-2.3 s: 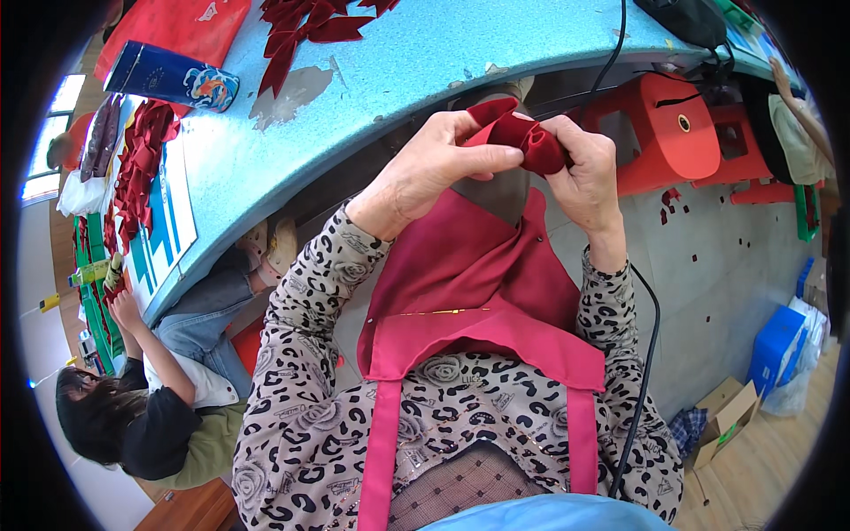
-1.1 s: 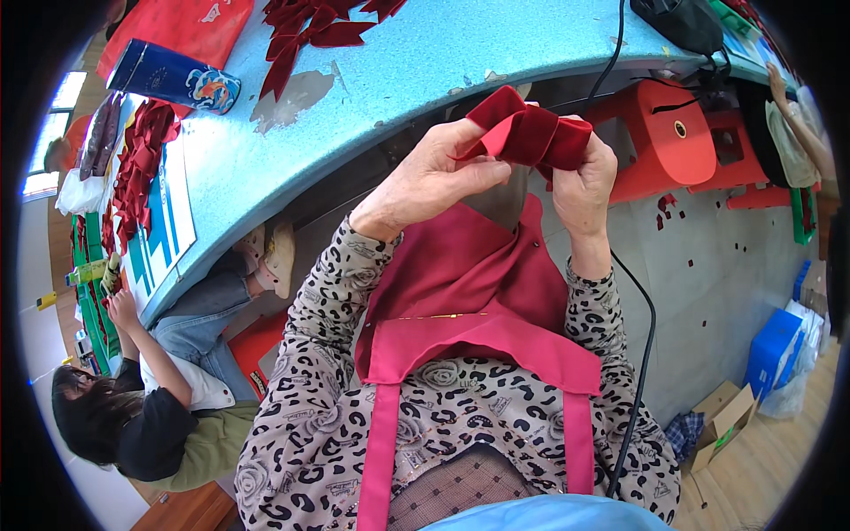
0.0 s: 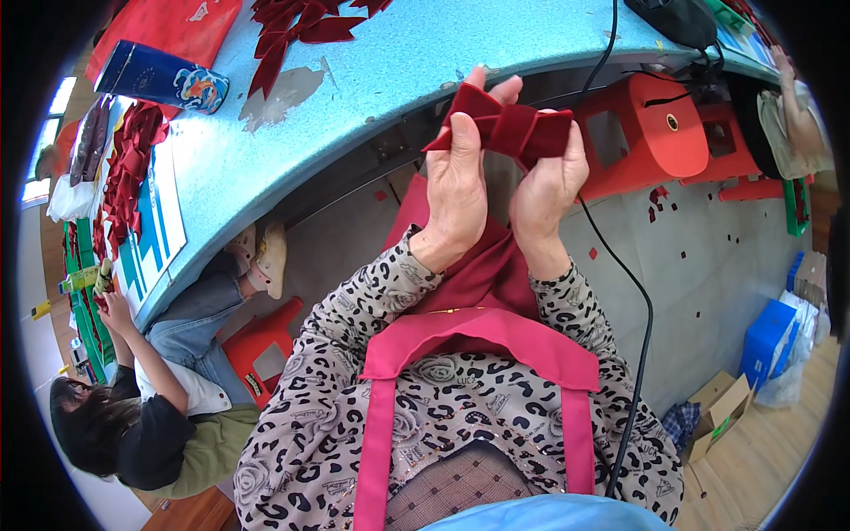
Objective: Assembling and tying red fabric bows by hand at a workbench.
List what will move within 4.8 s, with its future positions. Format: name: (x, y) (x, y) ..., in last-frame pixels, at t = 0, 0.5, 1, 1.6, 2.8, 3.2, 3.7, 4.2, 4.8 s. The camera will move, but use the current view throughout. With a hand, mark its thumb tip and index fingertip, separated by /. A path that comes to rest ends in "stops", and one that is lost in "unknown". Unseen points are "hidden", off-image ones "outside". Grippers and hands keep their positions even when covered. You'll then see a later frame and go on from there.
dark red velvet ribbon bow: (511, 130) (462, 123) (433, 125) (433, 124) (426, 123) (431, 121) (420, 120) (416, 124) (398, 127)
left hand: (455, 112)/(474, 71) (410, 110)/(438, 81) (376, 119)/(405, 77) (386, 123)/(415, 78) (383, 122)/(402, 80) (379, 116)/(402, 78) (354, 110)/(381, 73) (358, 130)/(377, 75) (333, 120)/(365, 82)
right hand: (546, 124)/(535, 111) (507, 116)/(498, 99) (477, 112)/(479, 95) (470, 104)/(476, 100) (455, 99)/(444, 112) (464, 97)/(451, 112) (459, 108)/(459, 109) (451, 107)/(451, 114) (443, 113)/(446, 116)

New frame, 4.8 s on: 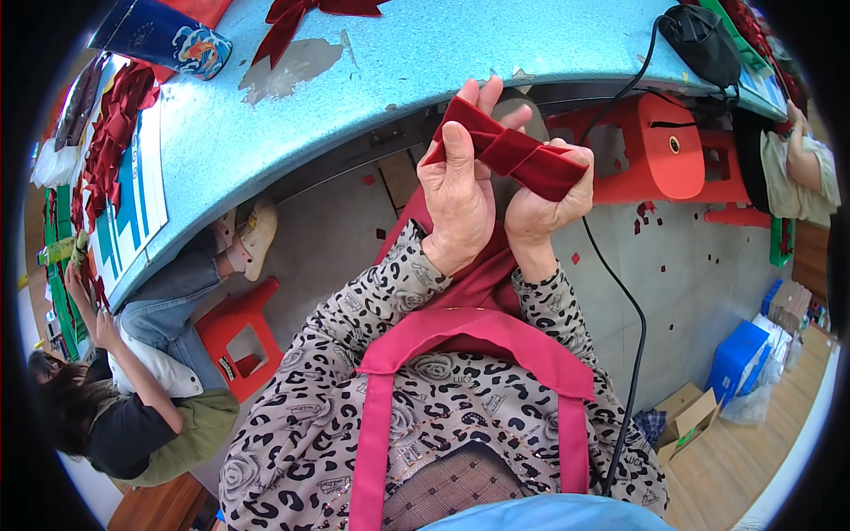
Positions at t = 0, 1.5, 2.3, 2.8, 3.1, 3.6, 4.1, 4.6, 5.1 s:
dark red velvet ribbon bow: (509, 151) (464, 165) (447, 139) (444, 145) (454, 150) (463, 155) (477, 159) (480, 170) (471, 172)
left hand: (448, 126)/(473, 84) (417, 143)/(435, 114) (401, 122)/(414, 95) (393, 129)/(415, 98) (402, 128)/(426, 96) (417, 127)/(431, 94) (447, 145)/(451, 105) (432, 142)/(451, 112) (425, 148)/(439, 115)
right hand: (555, 147)/(552, 148) (500, 155)/(501, 148) (482, 131)/(470, 123) (476, 121)/(477, 113) (495, 125)/(493, 127) (505, 143)/(498, 142) (511, 143)/(495, 148) (519, 161)/(513, 162) (509, 162)/(505, 163)

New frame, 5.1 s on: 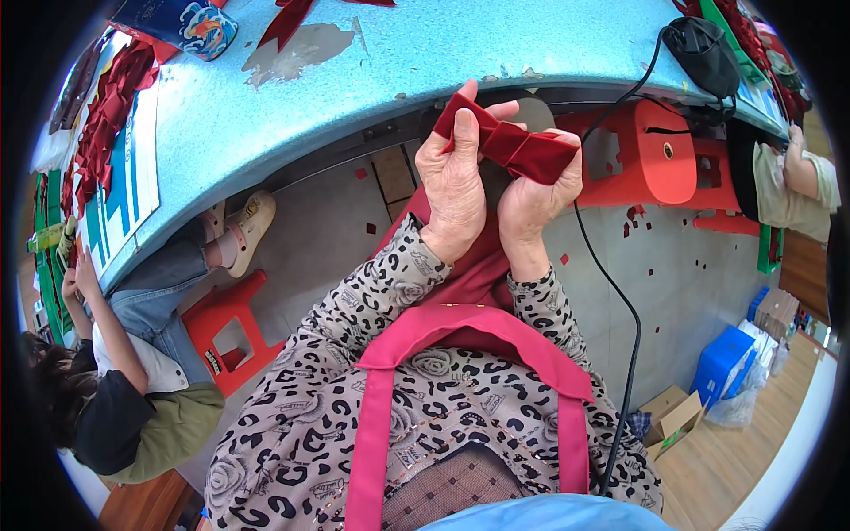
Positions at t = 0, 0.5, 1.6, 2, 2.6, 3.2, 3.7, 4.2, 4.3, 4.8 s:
dark red velvet ribbon bow: (506, 143) (489, 127) (493, 95) (500, 99) (523, 119) (525, 123) (512, 113) (553, 48) (563, 36) (566, 34)
left hand: (464, 111)/(473, 85) (444, 94)/(461, 80) (438, 65)/(457, 53) (452, 70)/(461, 44) (483, 78)/(491, 51) (489, 90)/(493, 61) (465, 80)/(485, 56) outside outside outside
right hand: (544, 137)/(540, 137) (527, 121)/(525, 115) (521, 131)/(541, 110) (517, 135)/(554, 80) (543, 139)/(566, 88) (564, 138)/(553, 89) (551, 117)/(552, 80) (602, 64)/(634, 28) (621, 52)/(656, 16) (615, 51)/(651, 11)

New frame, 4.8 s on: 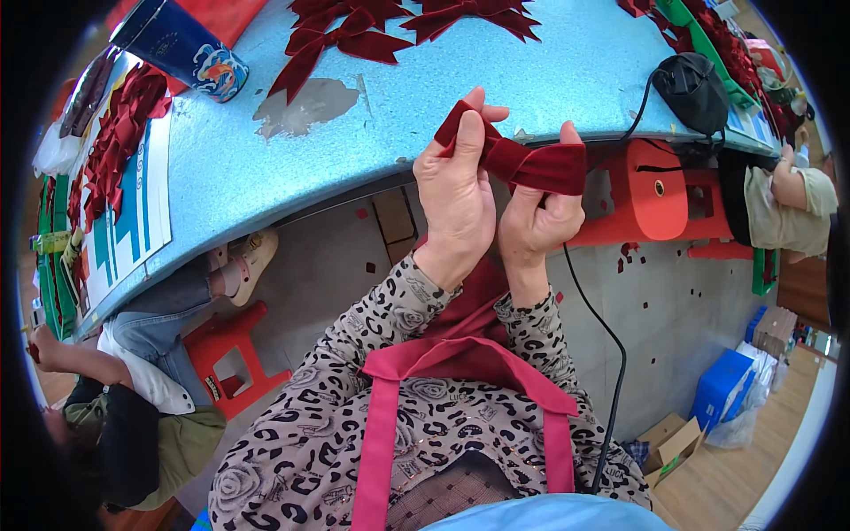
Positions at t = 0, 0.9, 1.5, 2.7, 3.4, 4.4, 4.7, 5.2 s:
dark red velvet ribbon bow: (507, 158) (532, 169) (517, 179) (529, 182) (540, 169) (526, 135) (541, 149) (518, 147)
left hand: (463, 116)/(478, 94) (498, 135)/(492, 100) (490, 148)/(495, 124) (491, 158)/(509, 132) (516, 135)/(528, 116) (474, 87)/(490, 63) (499, 108)/(485, 64) (471, 111)/(472, 79)
right hand: (537, 162)/(565, 126) (569, 178)/(592, 137) (535, 180)/(560, 153) (562, 189)/(581, 155) (563, 176)/(582, 143) (571, 138)/(599, 100) (582, 153)/(612, 109) (561, 148)/(590, 110)

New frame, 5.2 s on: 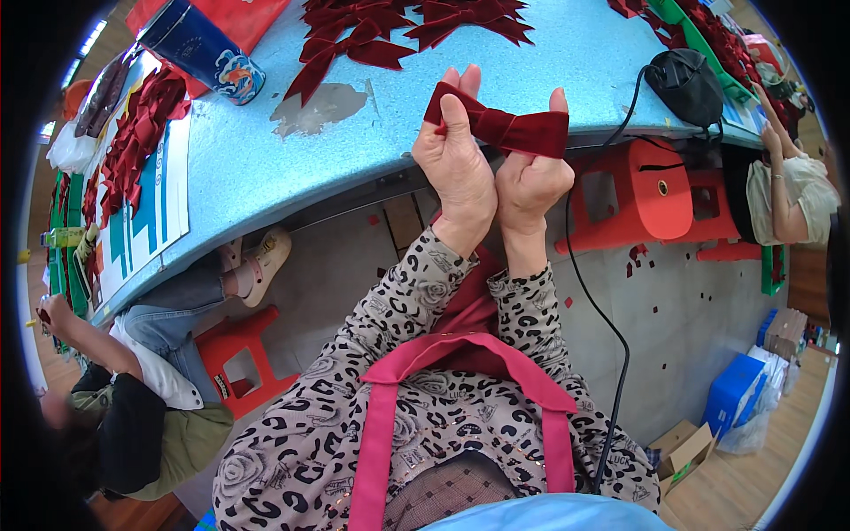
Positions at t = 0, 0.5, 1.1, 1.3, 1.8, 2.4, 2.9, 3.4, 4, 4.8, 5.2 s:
dark red velvet ribbon bow: (494, 126) (493, 129) (497, 148) (508, 159) (509, 168) (502, 174) (506, 164) (518, 168) (508, 166) (498, 170) (507, 171)
left hand: (450, 97)/(456, 74) (450, 98)/(453, 75) (463, 118)/(458, 90) (482, 132)/(473, 96) (499, 154)/(486, 112) (466, 140)/(475, 123) (475, 142)/(476, 116) (501, 162)/(489, 114) (492, 164)/(478, 114) (473, 141)/(472, 118) (495, 159)/(484, 114)
right hand: (532, 126)/(555, 93) (535, 130)/(546, 97) (535, 144)/(544, 114) (538, 152)/(546, 123) (539, 165)/(533, 138) (531, 176)/(544, 146) (537, 163)/(549, 135) (543, 171)/(565, 142) (537, 167)/(551, 137) (520, 168)/(540, 141) (529, 172)/(544, 142)

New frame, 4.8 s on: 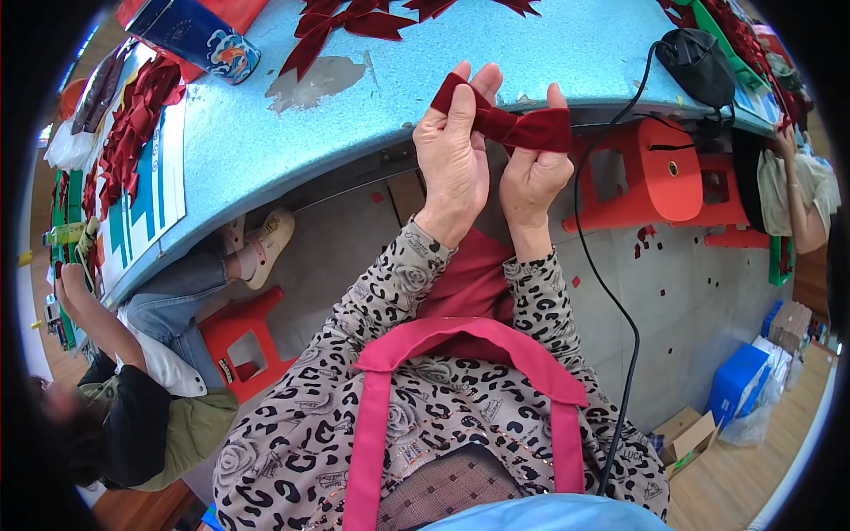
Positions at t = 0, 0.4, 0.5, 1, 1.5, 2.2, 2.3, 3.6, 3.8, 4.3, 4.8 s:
dark red velvet ribbon bow: (499, 125) (510, 126) (516, 126) (522, 124) (532, 126) (500, 132) (498, 129) (478, 127) (479, 117) (426, 169) (496, 122)
left hand: (467, 88)/(466, 66) (495, 108)/(480, 59) (500, 111)/(486, 58) (500, 102)/(490, 59) (511, 110)/(503, 67) (464, 106)/(458, 68) (463, 104)/(458, 66) (431, 98)/(431, 67) (432, 93)/(420, 53) (381, 137)/(412, 42) (440, 93)/(452, 57)
right hand: (527, 123)/(550, 91) (538, 127)/(555, 93) (542, 129)/(559, 94) (550, 127)/(575, 93) (563, 128)/(578, 96) (532, 132)/(552, 95) (533, 130)/(552, 94) (521, 125)/(529, 90) (527, 119)/(531, 83) (410, 210)/(425, 222) (535, 133)/(535, 106)

